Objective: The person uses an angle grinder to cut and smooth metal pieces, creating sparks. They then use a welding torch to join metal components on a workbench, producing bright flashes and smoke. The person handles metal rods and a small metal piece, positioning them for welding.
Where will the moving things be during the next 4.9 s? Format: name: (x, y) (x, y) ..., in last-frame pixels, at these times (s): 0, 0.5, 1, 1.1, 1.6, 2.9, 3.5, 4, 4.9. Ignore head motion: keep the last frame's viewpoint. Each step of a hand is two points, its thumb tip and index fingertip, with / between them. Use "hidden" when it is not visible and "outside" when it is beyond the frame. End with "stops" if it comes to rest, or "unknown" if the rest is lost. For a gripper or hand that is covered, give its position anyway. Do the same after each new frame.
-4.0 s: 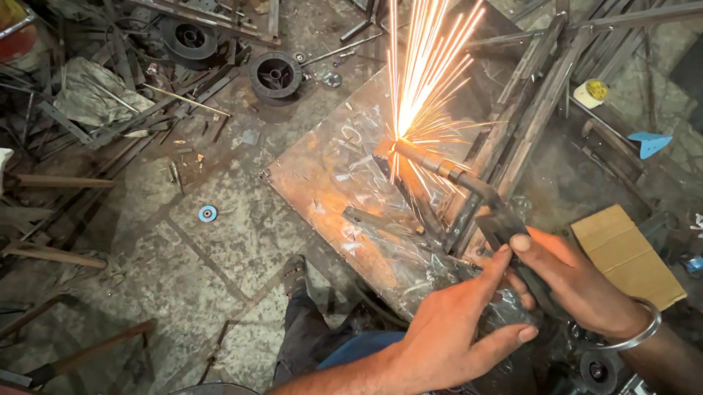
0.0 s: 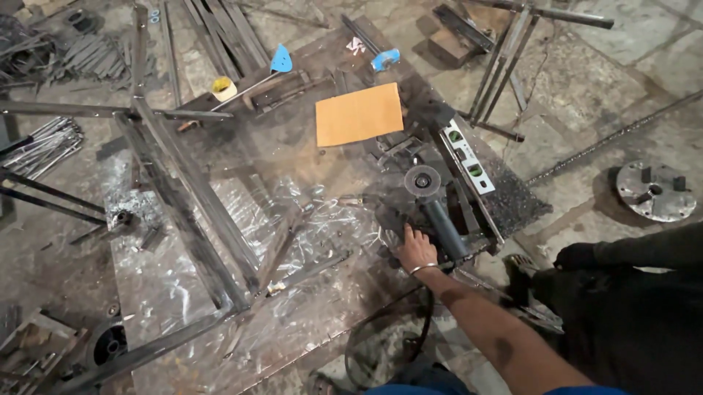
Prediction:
welding torch: (388, 219) (383, 242) stops
right hand: (398, 251)/(409, 224) (399, 251)/(405, 224) (396, 274)/(403, 244) (391, 281)/(398, 254) (410, 268)/(428, 245) (366, 291)/(364, 286) (347, 311)/(350, 311) (204, 272)/(209, 259) (175, 213)/(182, 207)

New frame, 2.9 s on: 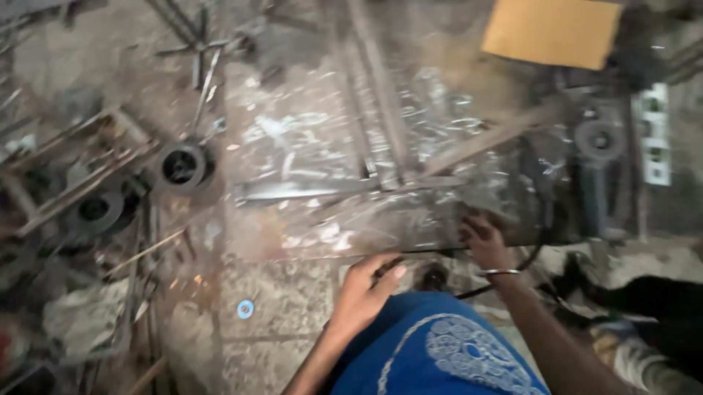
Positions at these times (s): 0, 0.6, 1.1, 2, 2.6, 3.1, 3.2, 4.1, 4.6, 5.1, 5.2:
square-tube metal frame: (371, 88) (371, 88) (371, 88) (335, 47) (303, 57) (360, 72) (372, 72) (433, 57) stops
left hand: (401, 272)/(399, 258) (340, 254)/(350, 254) (328, 229)/(340, 230) (287, 197)/(299, 203) (206, 175)/(216, 182) (245, 193)/(243, 195) (249, 192)/(246, 194) (332, 249)/(322, 241) (344, 287)/(339, 277) (335, 296)/(332, 288) (345, 288)/(342, 279)
right hand: (468, 227)/(466, 221) (455, 238)/(454, 239) (386, 140)/(387, 128) (321, 59)/(328, 56) (320, 63)/(325, 66) (356, 77)/(361, 84) (374, 86)/(371, 90) (511, 214)/(538, 206) (519, 208)/(539, 193) (526, 203)/(536, 192) (526, 199)/(532, 183)

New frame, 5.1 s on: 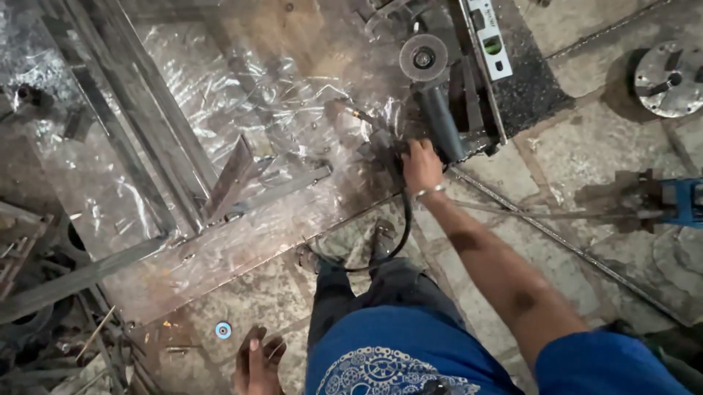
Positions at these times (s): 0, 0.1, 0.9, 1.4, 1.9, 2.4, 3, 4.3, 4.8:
welding torch: (384, 146) (384, 146) (384, 141) (385, 166) stops
small flat metal piece: hidden hidden hidden hidden hidden (293, 285) (265, 294) (114, 338) (163, 345)
left hand: (252, 344)/(253, 331) (252, 337)/(254, 324) (257, 317)/(264, 305) (239, 305)/(252, 300) (248, 289)/(261, 277) (281, 276)/(289, 273) (252, 294)/(265, 289) (62, 367)/outside unknown
right hand: (402, 157)/(406, 142) (401, 152)/(399, 134) (375, 158)/(378, 158) (394, 190)/(391, 186) (399, 201)/(402, 198) (296, 300)/(291, 266) (275, 307)/(259, 280) (120, 357)/(120, 328) (161, 367)/(169, 337)

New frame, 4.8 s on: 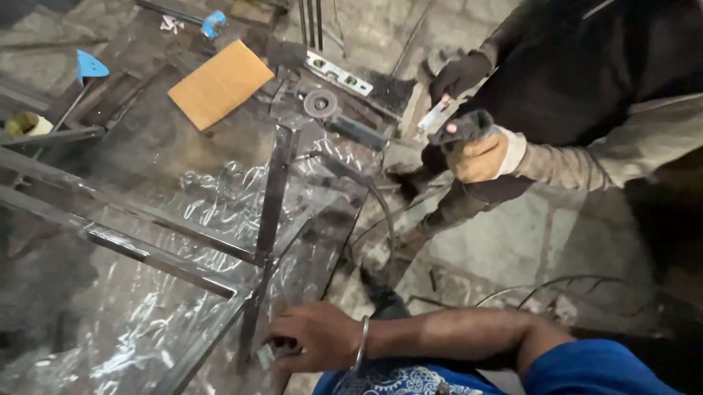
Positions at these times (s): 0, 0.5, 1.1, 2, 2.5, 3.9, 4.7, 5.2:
small flat metal piece: (267, 354) (294, 323) (302, 289) (324, 273) (304, 290) outside outside (345, 276)
right hand: (279, 372)/(267, 346) (307, 336)/(292, 315) (321, 293)/(311, 271) (334, 285)/(336, 263) (325, 295)/(310, 269) outside outside/(89, 379) (336, 285)/(333, 271)

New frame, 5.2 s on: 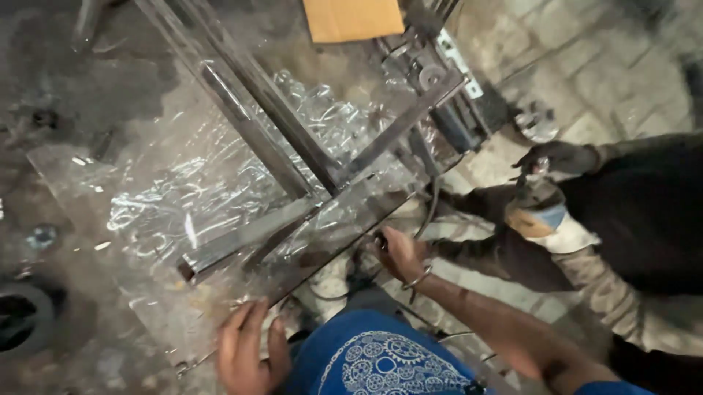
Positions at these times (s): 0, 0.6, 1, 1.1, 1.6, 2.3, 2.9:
angle grinder: (446, 104) (446, 104) (427, 101) (425, 100) (471, 141) (411, 285) (275, 279)
left hand: (276, 315)/(261, 300) (352, 277)/(347, 263) (321, 329)/(317, 320) (324, 320)/(320, 312) (430, 238)/(421, 225) (414, 326)/(436, 302) (375, 325)/(312, 288)
right hand: (368, 243)/(372, 230) (429, 143)/(440, 142) (416, 122)/(431, 110) (414, 123)/(430, 110) (445, 172)/(460, 149) (473, 276)/(402, 248) (304, 249)/(302, 208)

